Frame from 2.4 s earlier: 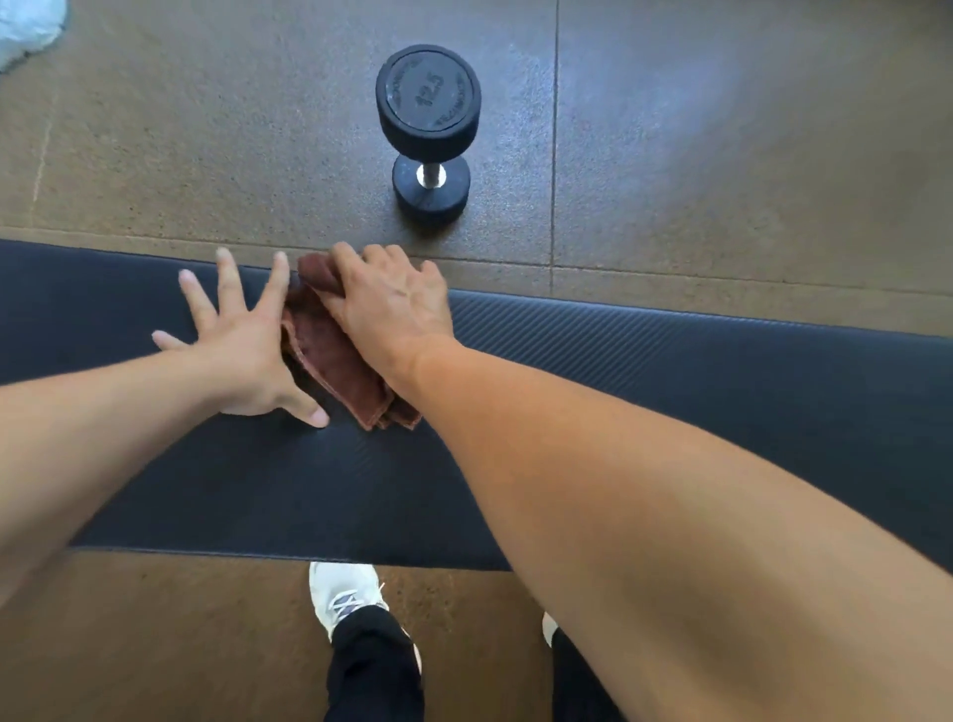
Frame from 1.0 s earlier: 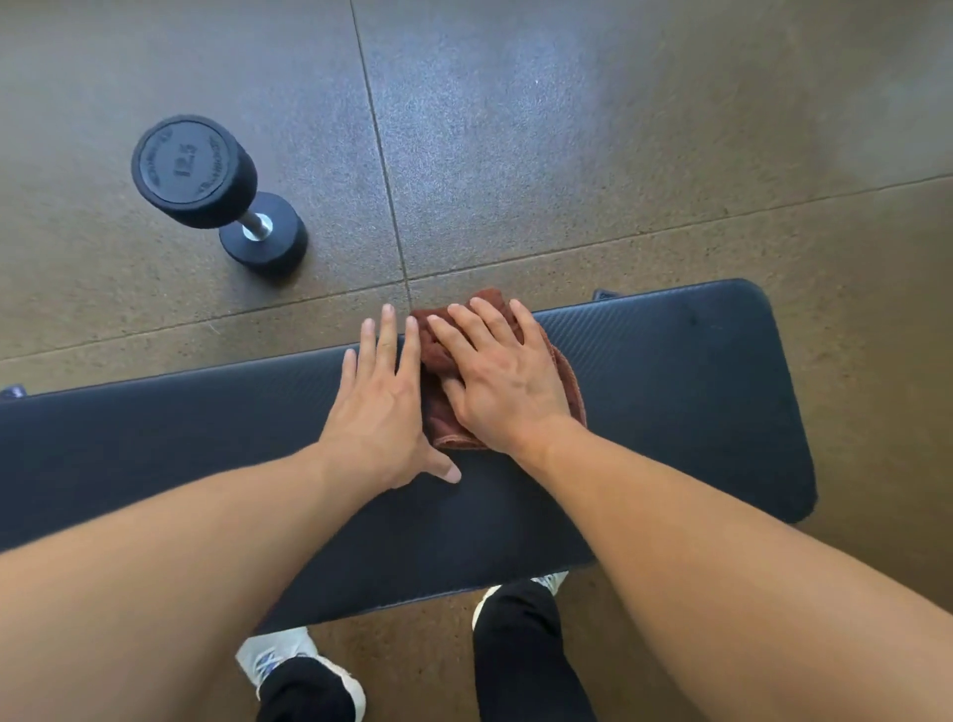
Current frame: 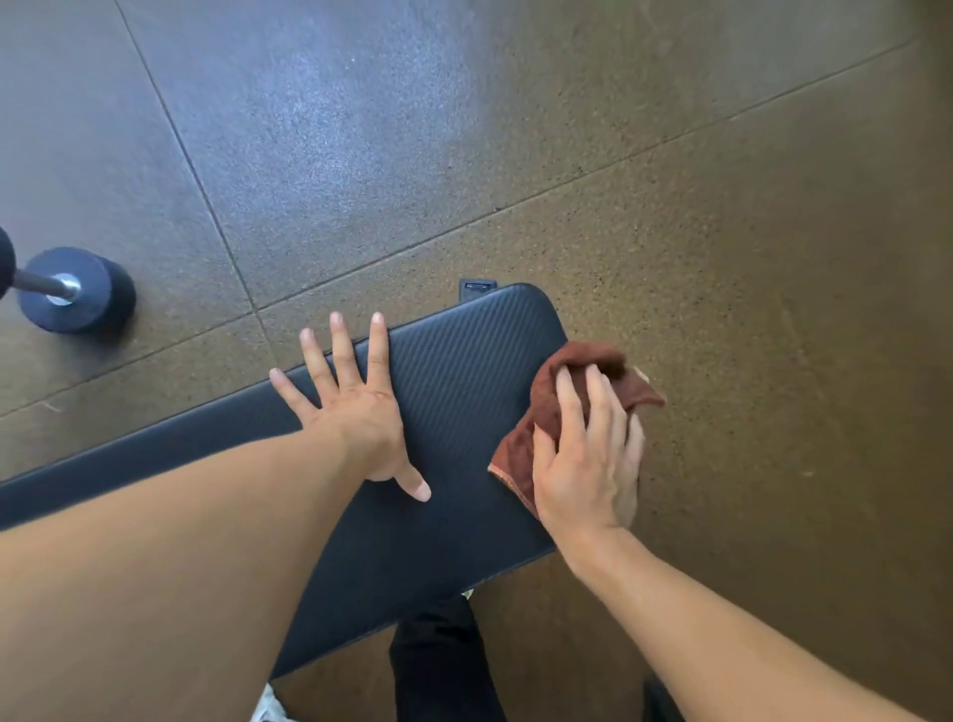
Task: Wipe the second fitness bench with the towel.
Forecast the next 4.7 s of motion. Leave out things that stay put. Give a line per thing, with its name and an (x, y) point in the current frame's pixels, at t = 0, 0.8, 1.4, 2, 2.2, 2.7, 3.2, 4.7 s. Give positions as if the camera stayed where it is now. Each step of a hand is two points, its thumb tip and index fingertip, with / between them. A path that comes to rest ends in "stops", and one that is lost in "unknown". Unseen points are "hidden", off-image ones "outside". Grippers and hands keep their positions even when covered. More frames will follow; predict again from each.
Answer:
brown towel: (566, 417) (457, 375) (391, 545) (121, 614) (287, 494) (388, 451) (3, 697) outside
left hand: (438, 499)/(362, 311) (401, 458)/(369, 310) outside/(192, 658) outside/(33, 718) (209, 693)/(105, 617) (203, 694)/(123, 610) outside outside
right hand: (544, 431)/(567, 376) (416, 426)/(408, 362) (381, 648)/(367, 579) (138, 680)/(92, 637) (266, 530)/(255, 469) (348, 488)/(367, 422) outside outside

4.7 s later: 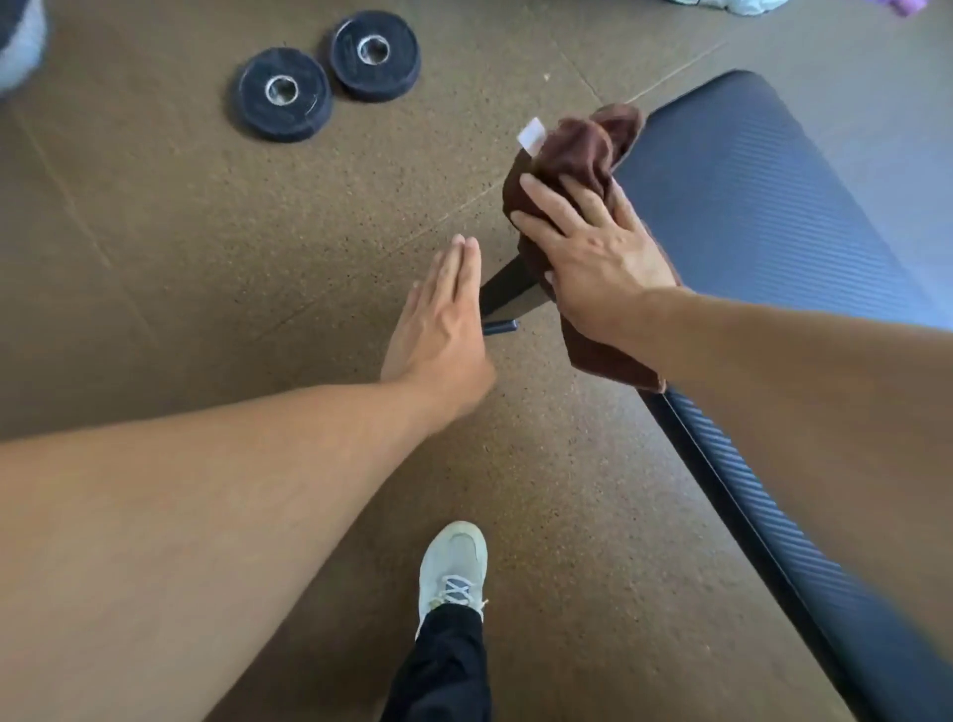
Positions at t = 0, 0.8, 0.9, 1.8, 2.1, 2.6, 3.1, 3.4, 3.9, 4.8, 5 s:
brown towel: (584, 231) (893, 667) (912, 684) (837, 505) (932, 611) outside outside outside outside outside outside
left hand: (465, 346)/(462, 229) outside outside (740, 627)/(777, 492) (814, 712)/(901, 618) outside outside outside outside outside outside
right hand: (556, 265)/(521, 207) outside outside (758, 569)/(808, 462) (830, 693)/(904, 615) outside outside outside outside outside outside

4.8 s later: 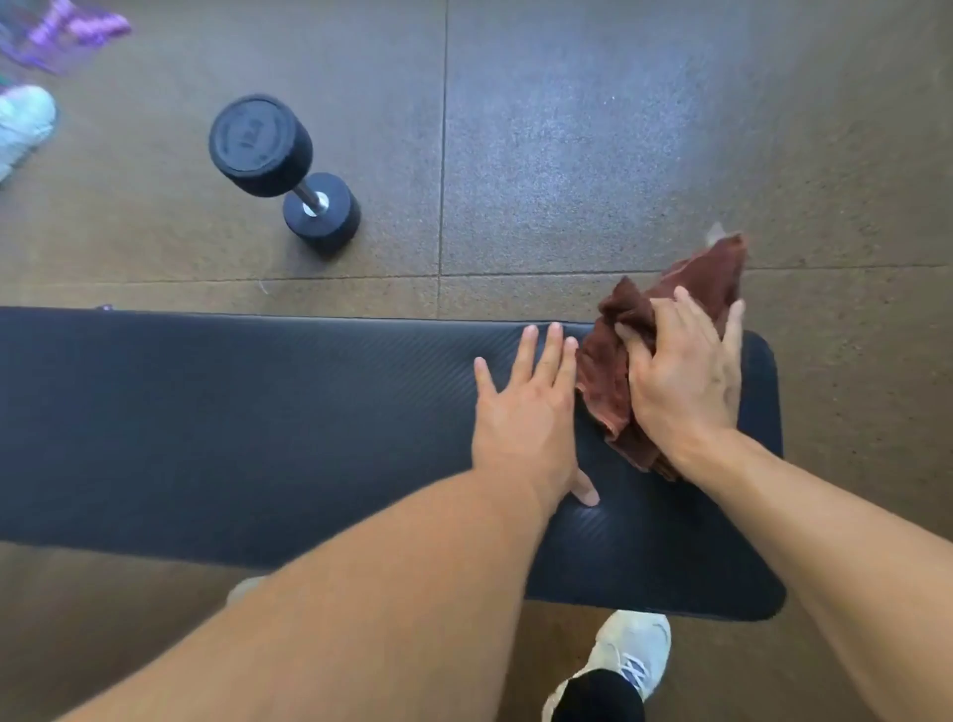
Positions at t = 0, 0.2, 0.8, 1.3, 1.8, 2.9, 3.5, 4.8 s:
brown towel: (655, 350) (624, 365) (93, 361) (222, 388) (168, 382) outside outside (392, 493)
left hand: (597, 501)/(563, 335) (572, 482)/(548, 349) (40, 467)/outside (34, 493)/(27, 433) (38, 467)/(4, 396) outside outside (383, 622)/(393, 601)
right hand: (630, 326)/(645, 314) (605, 328)/(621, 331) (52, 340)/(73, 307) (210, 411)/(227, 362) (141, 387)/(177, 321) outside outside (443, 585)/(409, 525)

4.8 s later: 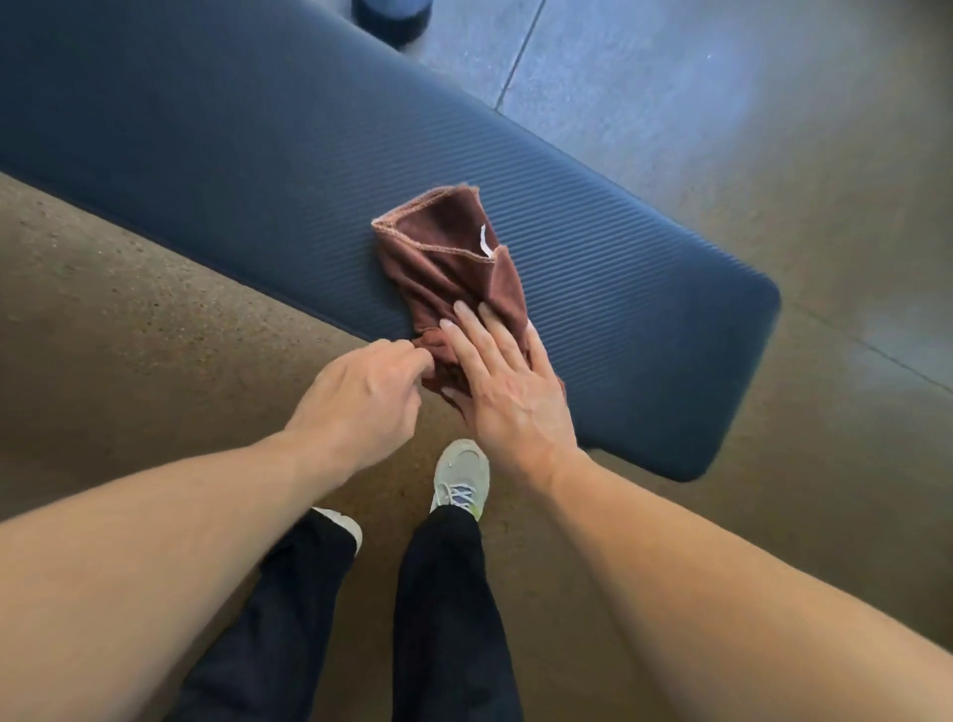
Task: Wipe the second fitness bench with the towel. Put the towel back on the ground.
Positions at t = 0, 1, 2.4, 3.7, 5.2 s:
brown towel: (456, 283) outside hidden hidden outside
right hand: (461, 382)/(454, 320) outside unknown

